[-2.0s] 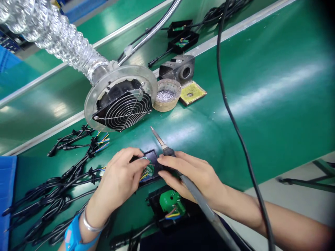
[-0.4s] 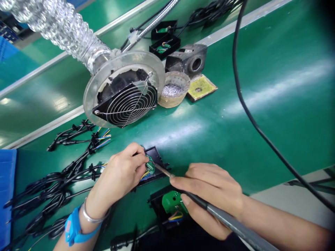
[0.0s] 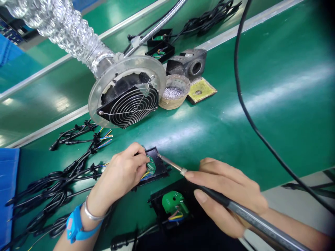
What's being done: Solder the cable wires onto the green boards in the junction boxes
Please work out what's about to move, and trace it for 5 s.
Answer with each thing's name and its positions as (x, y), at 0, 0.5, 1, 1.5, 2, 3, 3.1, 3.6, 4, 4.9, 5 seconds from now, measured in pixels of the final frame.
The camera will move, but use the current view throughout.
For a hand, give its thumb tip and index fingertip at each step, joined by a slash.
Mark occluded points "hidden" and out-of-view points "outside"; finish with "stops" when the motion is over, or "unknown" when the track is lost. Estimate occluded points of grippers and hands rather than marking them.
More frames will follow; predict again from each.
soldering iron: (230, 205) (189, 189) (177, 188) (180, 193) (185, 195) (259, 245) (260, 248) (246, 230) (214, 220) (258, 214) (255, 211)
black junction box with green board: (152, 166) (151, 169) (147, 170) (143, 172) (141, 168) (136, 152) stops
bundled black power cable: (57, 197) (57, 197) (57, 197) (45, 198) (38, 221) (64, 221) (64, 222) (71, 217) (71, 221) (71, 210) (72, 210)
bundled black power cable: (58, 226) (55, 234) (43, 250) (61, 231) stops
left hand: (145, 162)/(149, 164) (144, 168)/(147, 168) (136, 170)/(144, 163) (77, 185)/(80, 179) (31, 241)/(26, 227) (181, 215)/(171, 215) (180, 211)/(170, 213) (175, 199)/(162, 196) (156, 198)/(156, 207) (156, 188)/(153, 203) (156, 188)/(152, 204)
right hand: (201, 186)/(187, 178) (174, 194)/(163, 186) (160, 183)/(151, 173) (159, 184)/(153, 170) (165, 184)/(157, 173) (192, 212)/(208, 210) (192, 208)/(207, 209) (187, 199)/(197, 189) (181, 200)/(172, 201) (210, 204)/(197, 208) (209, 204)/(196, 207)

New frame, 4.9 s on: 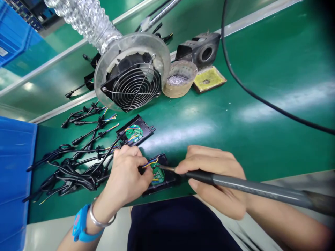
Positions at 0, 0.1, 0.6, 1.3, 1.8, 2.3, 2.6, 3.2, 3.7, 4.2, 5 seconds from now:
soldering iron: (230, 183) (228, 181) (225, 189) (285, 129) (201, 171) (184, 170) (192, 170) (190, 176) (272, 202) (238, 193) (234, 198)
bundled black power cable: (76, 176) (76, 176) (76, 175) (72, 180) (71, 182) (71, 182) (74, 182) (77, 179) (79, 176) (81, 174) (82, 174)
left hand: (148, 165)/(144, 177) (148, 165)/(143, 177) (147, 165)/(143, 175) (146, 165)/(143, 175) (146, 165)/(143, 175) (154, 168)/(152, 171) (151, 162)/(152, 162) (151, 160)/(151, 163) (152, 163)/(152, 169) stops
right hand: (191, 176)/(177, 176) (191, 176)/(177, 176) (191, 179)/(176, 184) (229, 118)/(230, 102) (169, 157)/(166, 156) (160, 155)/(152, 156) (163, 157)/(158, 157) (164, 157)/(160, 158) (219, 183)/(200, 164) (198, 181)/(181, 176) (196, 183)/(180, 181)

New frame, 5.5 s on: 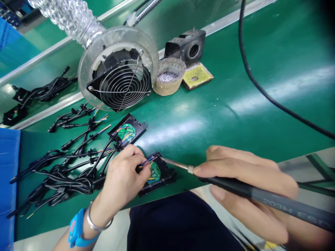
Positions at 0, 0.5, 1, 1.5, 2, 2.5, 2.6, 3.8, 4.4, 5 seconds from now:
soldering iron: (251, 193) (254, 194) (211, 182) (190, 183) (193, 187) (188, 184) (188, 184) (184, 190) (243, 211) (229, 201)
left hand: (146, 163)/(145, 171) (146, 163)/(145, 171) (149, 165)/(151, 164) (149, 163)/(152, 163) (146, 161)/(148, 156) (148, 164)/(153, 162) (148, 164)/(154, 162) (148, 162)/(150, 168) stops
right hand: (213, 183)/(197, 177) (215, 183)/(199, 177) (177, 161)/(169, 154) (164, 161)/(158, 160) (163, 163)/(158, 163) (162, 161)/(155, 159) (163, 163)/(156, 160) (164, 169)/(153, 161) (213, 199)/(193, 185) (197, 189)/(181, 178)

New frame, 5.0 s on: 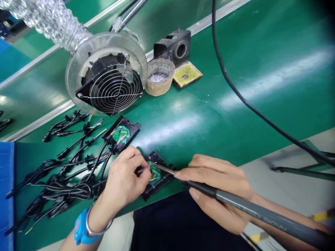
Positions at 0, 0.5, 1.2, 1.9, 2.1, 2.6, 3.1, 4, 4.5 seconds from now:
soldering iron: (225, 197) (217, 211) (243, 209) (201, 195) (202, 195) (237, 206) (230, 204) (250, 221) (246, 100)
bundled black power cable: (70, 192) (71, 190) (69, 193) (67, 193) (67, 194) (65, 195) (67, 193) (64, 194) (59, 204)
right hand: (195, 187)/(178, 178) (192, 191)/(177, 186) (206, 188)/(194, 175) (173, 178)/(166, 172) (175, 177)/(167, 172) (204, 194)/(187, 183) (199, 191)/(183, 180) (214, 202)/(197, 193) (200, 88)/(192, 74)

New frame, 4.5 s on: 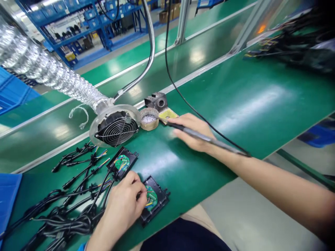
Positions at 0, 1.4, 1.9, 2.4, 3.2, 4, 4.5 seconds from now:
soldering iron: (202, 137) (176, 113) stops
black junction box with green board: (152, 199) (152, 199) (152, 199) (138, 200) (142, 200) (138, 206) (138, 214)
bundled black power cable: (71, 224) (48, 250) outside (203, 163) (194, 170) (209, 176) (209, 173)
bundled black power cable: (60, 243) (60, 243) (60, 243) (60, 243) (60, 243) (60, 243) (52, 240)
left hand: (141, 189)/(145, 195) (53, 234)/(64, 231) (124, 243)/(118, 224) (139, 217)/(131, 190) (147, 214)/(145, 196) (141, 220)/(143, 198) (143, 235)/(131, 201)
right hand: (175, 129)/(169, 121) (137, 190)/(134, 183) outside/(46, 232) (206, 171)/(218, 185) (151, 194)/(154, 196) (143, 193)/(148, 195) (76, 211)/(78, 212)

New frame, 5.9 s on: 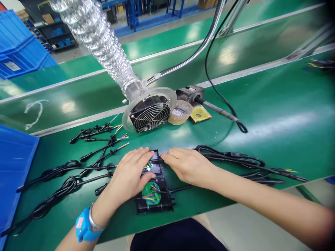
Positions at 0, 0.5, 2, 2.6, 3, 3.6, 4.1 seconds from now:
black junction box with green board: (150, 164) (152, 164) (142, 166) (143, 169) (144, 167) (143, 169) (146, 165)
left hand: (152, 173)/(154, 154) (153, 172)/(154, 155) (127, 178)/(128, 176) (125, 168)/(128, 168) (128, 169)/(128, 165) (128, 171)/(132, 165) (146, 180)/(146, 165)
right hand: (169, 160)/(162, 160) (167, 158)/(168, 161) (141, 168)/(136, 170) (137, 166)/(138, 172) (137, 167)/(138, 168) (144, 170)/(139, 164) (147, 172)/(145, 158)

